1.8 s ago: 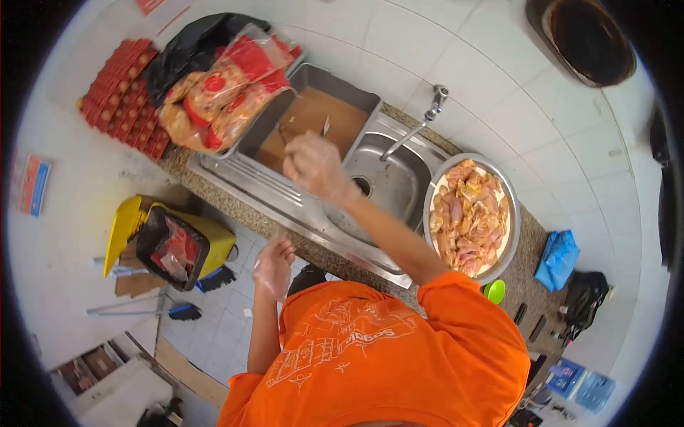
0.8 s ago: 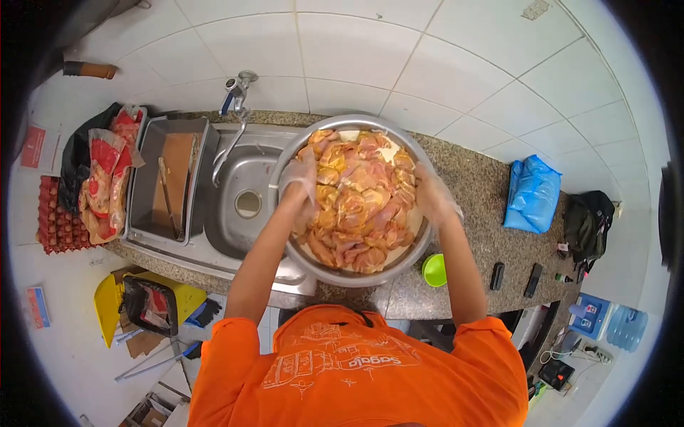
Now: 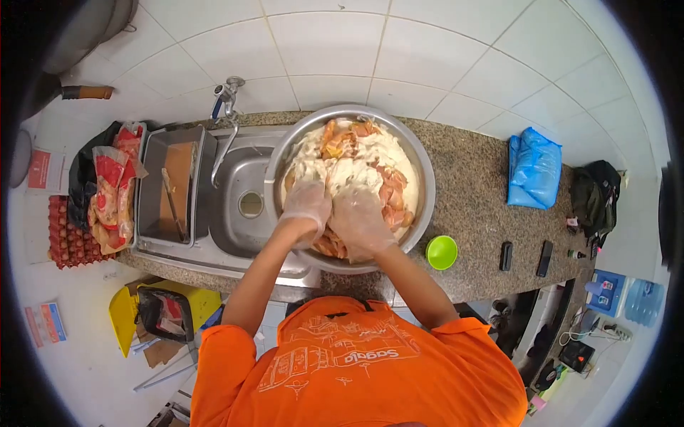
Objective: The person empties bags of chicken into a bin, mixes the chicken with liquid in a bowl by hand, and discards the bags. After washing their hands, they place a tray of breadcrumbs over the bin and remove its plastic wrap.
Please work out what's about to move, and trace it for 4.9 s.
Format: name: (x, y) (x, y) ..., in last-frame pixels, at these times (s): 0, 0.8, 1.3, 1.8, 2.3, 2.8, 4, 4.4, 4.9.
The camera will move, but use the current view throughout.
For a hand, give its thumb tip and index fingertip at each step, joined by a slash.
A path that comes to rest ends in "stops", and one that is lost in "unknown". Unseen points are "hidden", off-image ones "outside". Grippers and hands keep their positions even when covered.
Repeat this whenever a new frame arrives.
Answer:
left hand: (327, 187)/(320, 192) (305, 140)/(313, 156) (330, 142)/(328, 149) (320, 231)/(321, 215) (295, 190)/(299, 187) (322, 140)/(337, 153) (322, 111)/(335, 132) (349, 125)/(343, 135) (325, 194)/(322, 186)
right hand: (337, 209)/(346, 205) (387, 143)/(390, 146) (368, 142)/(366, 151) (340, 237)/(348, 213) (396, 154)/(394, 158) (360, 156)/(361, 160) (391, 126)/(377, 132) (366, 135)/(371, 143) (354, 192)/(362, 182)

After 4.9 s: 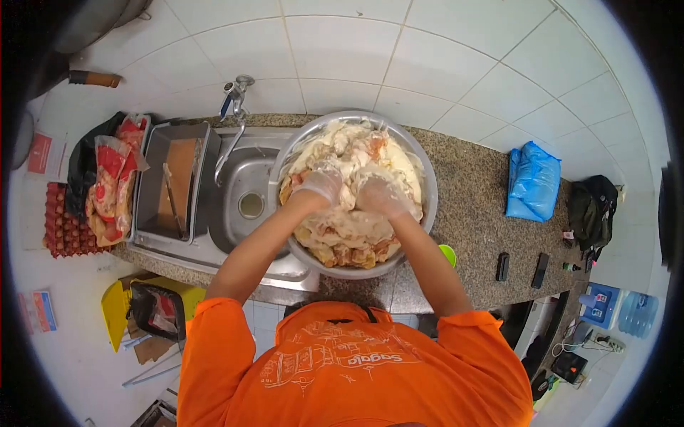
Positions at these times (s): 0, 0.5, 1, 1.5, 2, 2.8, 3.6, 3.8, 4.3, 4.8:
left hand: (330, 198)/(327, 191) (324, 200)/(317, 189) (327, 193)/(324, 182) (336, 197)/(335, 196) (316, 205)/(320, 196) (311, 174)/(309, 175) (328, 170)/(322, 165) (334, 171)/(327, 165) (305, 208)/(306, 197) (307, 198)/(304, 194)
right hand: (357, 198)/(365, 188) (371, 207)/(378, 211) (356, 199)/(358, 180) (368, 193)/(368, 183) (385, 187)/(390, 174) (358, 150)/(364, 148) (381, 162)/(383, 158) (350, 181)/(356, 179) (394, 192)/(399, 184) (393, 167)/(390, 171)

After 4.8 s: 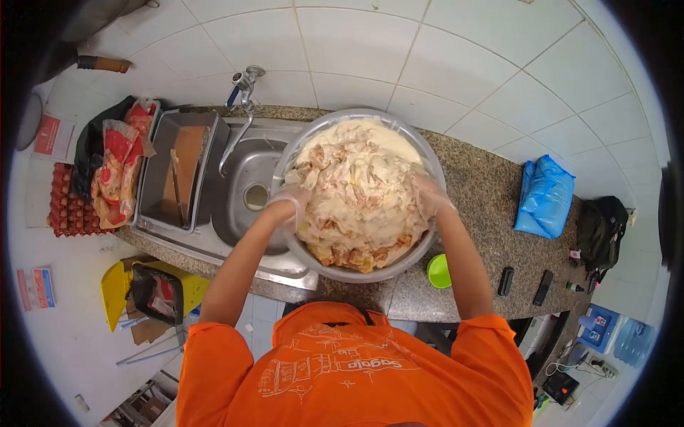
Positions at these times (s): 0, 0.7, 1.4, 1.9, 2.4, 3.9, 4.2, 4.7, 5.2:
left hand: (312, 195)/(310, 191) (343, 180)/(338, 177) (327, 234)/(303, 206) (313, 181)/(340, 186) (334, 185)/(334, 193) (357, 170)/(357, 168) (335, 231)/(332, 211) (322, 249)/(311, 231) (325, 217)/(320, 207)
right hand: (402, 171)/(399, 174) (379, 177)/(378, 180) (386, 209)/(392, 191) (375, 150)/(381, 148) (363, 179)/(365, 168) (390, 177)/(392, 181) (359, 228)/(367, 218) (377, 163)/(393, 156) (372, 197)/(356, 180)

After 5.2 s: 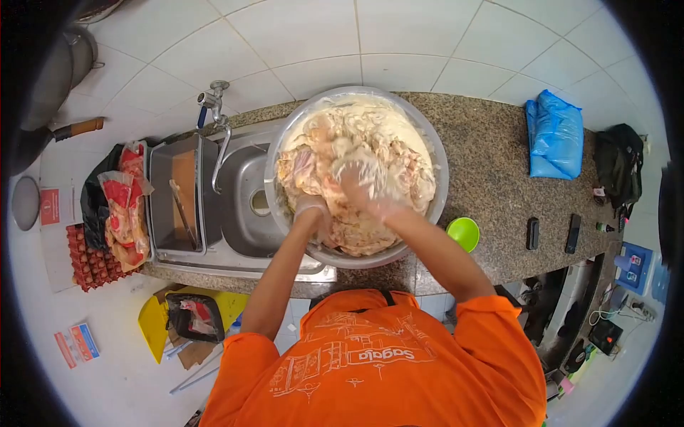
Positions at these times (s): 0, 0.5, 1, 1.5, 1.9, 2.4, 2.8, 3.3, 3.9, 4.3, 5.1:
left hand: (327, 207)/(321, 197) (307, 206)/(301, 183) (315, 137)/(321, 147) (335, 184)/(334, 176) (328, 226)/(324, 200) (328, 176)/(342, 189) (333, 162)/(352, 181) (343, 226)/(330, 206) (308, 140)/(316, 150) (338, 150)/(329, 154) (323, 221)/(327, 185)
right hand: (369, 175)/(347, 162) (398, 184)/(407, 164) (377, 150)/(374, 160) (355, 189)/(360, 180) (368, 233)/(365, 214) (385, 176)/(383, 176) (361, 174)/(359, 165) (363, 219)/(375, 202) (376, 141)/(380, 128) (363, 147)/(363, 141) (370, 209)/(373, 188)

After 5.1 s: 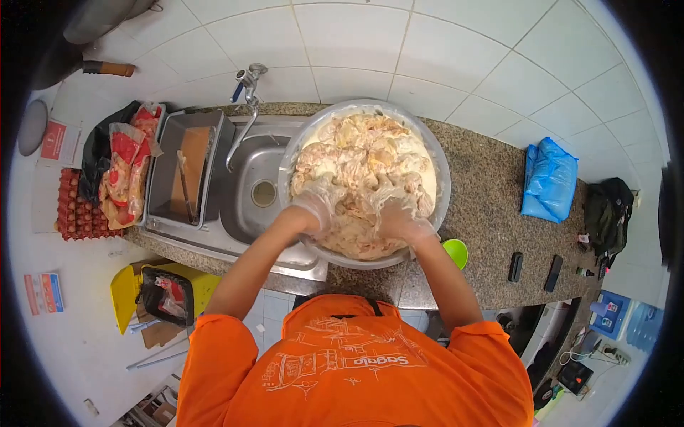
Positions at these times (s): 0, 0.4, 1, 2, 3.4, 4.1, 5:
left hand: (329, 217)/(339, 185) (337, 193)/(337, 185) (329, 199)/(309, 167) (379, 166)/(363, 166) (363, 187)/(368, 198) (343, 219)/(351, 193) (367, 131)/(359, 138)
right hand: (375, 214)/(381, 196) (375, 187)/(376, 176) (399, 202)/(405, 178) (385, 176)/(382, 177) (381, 196)/(374, 196) (371, 222)/(363, 199) (382, 157)/(381, 159)

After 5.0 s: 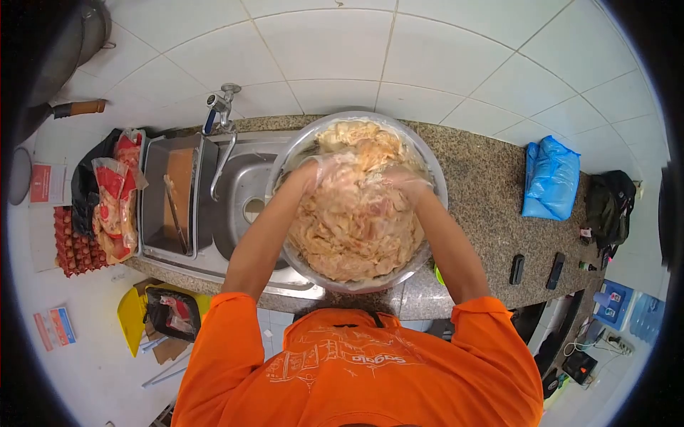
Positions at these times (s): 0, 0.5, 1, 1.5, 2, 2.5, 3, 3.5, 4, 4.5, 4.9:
pile of raw chicken pieces: (357, 203) (355, 205) (352, 205) (352, 209) (353, 212) (353, 204) (353, 205) (345, 216) (349, 206) (352, 206) (348, 212)
left hand: (353, 149)/(346, 153) (328, 233)/(316, 203) (304, 215)/(334, 211) (315, 210)/(345, 197) (299, 223)/(326, 212) (333, 219)/(371, 211) (363, 234)/(385, 219) (289, 244)/(315, 231) (282, 187)/(315, 179) (336, 237)/(331, 222) (327, 234)/(310, 198)
right hand: (372, 176)/(372, 176) (385, 235)/(384, 221) (353, 166)/(352, 145) (346, 171)/(348, 170) (370, 239)/(362, 214) (368, 168)/(378, 171) (362, 199)/(378, 197) (379, 228)/(373, 204) (329, 161)/(332, 162) (361, 220)/(361, 204) (401, 225)/(398, 199)

